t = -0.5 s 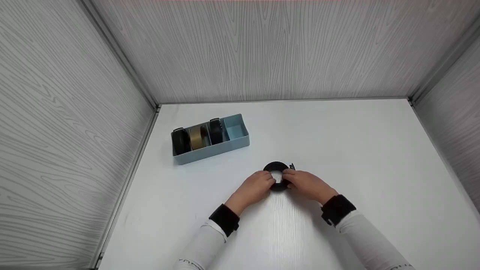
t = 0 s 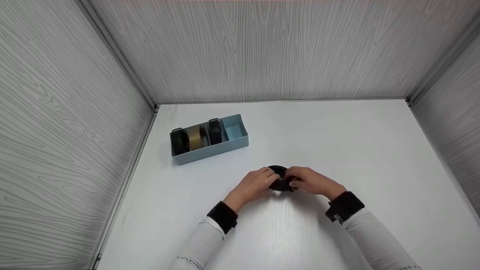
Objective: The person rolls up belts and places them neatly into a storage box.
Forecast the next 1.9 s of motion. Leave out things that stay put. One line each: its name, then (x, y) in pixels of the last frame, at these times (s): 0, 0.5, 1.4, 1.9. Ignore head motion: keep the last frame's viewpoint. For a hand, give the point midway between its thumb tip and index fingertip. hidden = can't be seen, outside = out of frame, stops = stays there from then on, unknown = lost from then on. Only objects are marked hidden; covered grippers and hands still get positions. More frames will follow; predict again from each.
rolled black belt: (280, 178) (286, 182) (284, 183) (270, 159)
left hand: (272, 179) (278, 179) (280, 178) (266, 155)
right hand: (284, 178) (288, 176) (288, 168) (294, 157)

